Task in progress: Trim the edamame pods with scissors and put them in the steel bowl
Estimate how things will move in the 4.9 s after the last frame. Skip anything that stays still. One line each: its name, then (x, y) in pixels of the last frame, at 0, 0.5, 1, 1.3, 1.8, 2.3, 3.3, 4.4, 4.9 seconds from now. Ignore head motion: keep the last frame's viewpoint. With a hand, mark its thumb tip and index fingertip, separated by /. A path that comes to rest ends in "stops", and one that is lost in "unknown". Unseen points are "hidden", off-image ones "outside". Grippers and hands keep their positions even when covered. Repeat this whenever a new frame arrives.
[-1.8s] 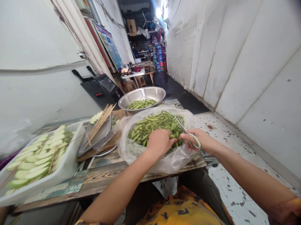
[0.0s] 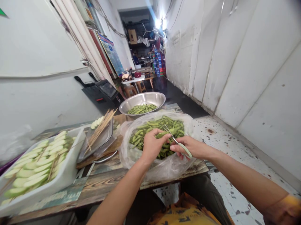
scissors with pale green handles: (177, 142) (174, 142) (175, 139) (174, 139) (173, 140) (185, 138) (179, 142) (176, 140) (176, 141)
handful of green edamame pods: (161, 134) (159, 136) (156, 130) (156, 130) (156, 131) (163, 134) (162, 134) (156, 136) (152, 137)
left hand: (170, 134)/(167, 136) (169, 136)/(165, 140) (162, 127)/(157, 131) (162, 128)/(158, 132) (163, 129)/(157, 132) (171, 136)/(164, 138) (170, 136)/(170, 138) (164, 130)/(160, 134) (158, 131)/(155, 132)
right hand: (170, 149)/(177, 153) (168, 148)/(179, 152) (167, 144)/(172, 148) (166, 144)/(174, 150) (166, 146)/(176, 151) (177, 143)/(181, 147) (174, 151)/(179, 152) (168, 145)/(175, 150) (169, 147)/(176, 151)

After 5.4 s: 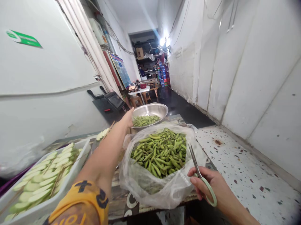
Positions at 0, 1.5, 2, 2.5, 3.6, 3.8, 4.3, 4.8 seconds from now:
scissors with pale green handles: (200, 175) hidden hidden (201, 163) (199, 167) (199, 164) (199, 163) (201, 165)
left hand: (138, 107)/(140, 110) (128, 181)/(122, 170) (130, 187)/(127, 173) (129, 183)/(124, 172) (127, 184)/(122, 172) (127, 183)/(121, 172) (127, 184)/(122, 173) (143, 194)/(137, 177)

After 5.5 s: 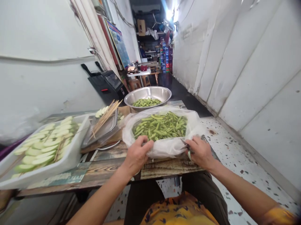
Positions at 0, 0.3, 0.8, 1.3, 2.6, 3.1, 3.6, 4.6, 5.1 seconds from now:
scissors with pale green handles: (188, 149) (195, 106) (208, 167) (229, 155) (183, 145) (181, 144) (179, 143) (186, 142) (184, 144)
clear plastic bag of edamame: (161, 130) (166, 122) (168, 141) (166, 138) stops
handful of green edamame pods: hidden hidden hidden hidden (170, 139) (168, 133) (168, 136) (166, 129) (151, 123)
left hand: (147, 148)/(153, 142) (150, 123)/(153, 120) (150, 177)/(159, 168) (154, 136)/(152, 130) (173, 140)/(175, 145) (170, 134)/(165, 134) (171, 137)/(168, 138) (167, 132)/(168, 129) (165, 123)/(163, 121)
right hand: (186, 144)/(185, 141) (190, 113)/(190, 109) (203, 167)/(202, 160) (219, 160)/(211, 158) (174, 150)/(187, 157) (173, 147)/(176, 154) (171, 145)/(175, 154) (179, 143)/(178, 150) (176, 146)/(176, 152)

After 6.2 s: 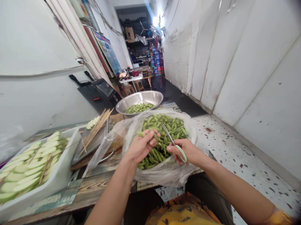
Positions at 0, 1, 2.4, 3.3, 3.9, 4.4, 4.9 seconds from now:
scissors with pale green handles: (174, 144) (181, 141) (175, 146) (178, 143) (180, 144) (177, 145) (176, 145)
handful of green edamame pods: (148, 133) (158, 139) (151, 132) (141, 131) (164, 132) (157, 131) (157, 133)
left hand: (156, 131)/(158, 132) (164, 138)/(163, 138) (155, 128)/(154, 129) (148, 127)/(149, 131) (168, 133)/(168, 135) (165, 132)/(164, 131) (166, 133)/(164, 134)
right hand: (166, 150)/(172, 155) (174, 141)/(174, 148) (167, 149)/(173, 157) (171, 143)/(171, 150) (172, 145)/(173, 152) (168, 148)/(172, 152) (168, 149)/(176, 154)

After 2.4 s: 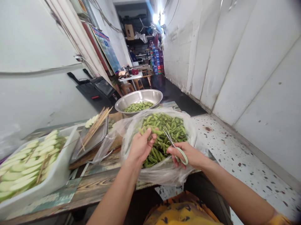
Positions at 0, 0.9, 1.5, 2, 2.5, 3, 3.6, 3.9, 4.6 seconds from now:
scissors with pale green handles: (174, 146) (178, 142) (179, 143) (176, 144) (175, 144) (173, 143) (182, 139) (182, 141) (176, 143)
handful of green edamame pods: (150, 131) (140, 130) (164, 131) (156, 130) (156, 132) (153, 133) (153, 126) (164, 129) (157, 131)
left hand: (154, 127)/(154, 128) (147, 126)/(148, 130) (167, 132)/(167, 134) (165, 131)/(163, 130) (165, 132)/(164, 133) (161, 131)/(159, 131) (161, 128)/(161, 127) (167, 131)/(167, 129) (166, 132)/(167, 134)
right hand: (166, 148)/(172, 156) (171, 142)/(170, 149) (171, 144)/(172, 151) (168, 147)/(172, 151) (167, 148)/(175, 153) (166, 145)/(169, 152) (174, 139)/(174, 147) (175, 142)/(175, 149) (168, 147)/(172, 151)

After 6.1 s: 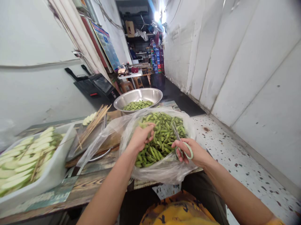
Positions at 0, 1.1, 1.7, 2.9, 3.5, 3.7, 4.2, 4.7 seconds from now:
scissors with pale green handles: (180, 141) (177, 147) (176, 146) (186, 141) (185, 147) (186, 146) (185, 152) (178, 158)
handful of green edamame pods: (145, 126) (156, 131) (154, 131) (154, 147) (136, 97) hidden hidden hidden
left hand: (155, 128)/(155, 128) (169, 138)/(165, 138) (166, 135)/(162, 134) (163, 150)/(158, 152) (142, 103)/(138, 102) unknown
right hand: (173, 140)/(172, 148) (169, 151)/(174, 153) (168, 150)/(172, 154) (177, 142)/(179, 148) (177, 146)/(176, 150) (178, 147)/(177, 151) (177, 154)/(176, 157) (170, 163)/(175, 166)

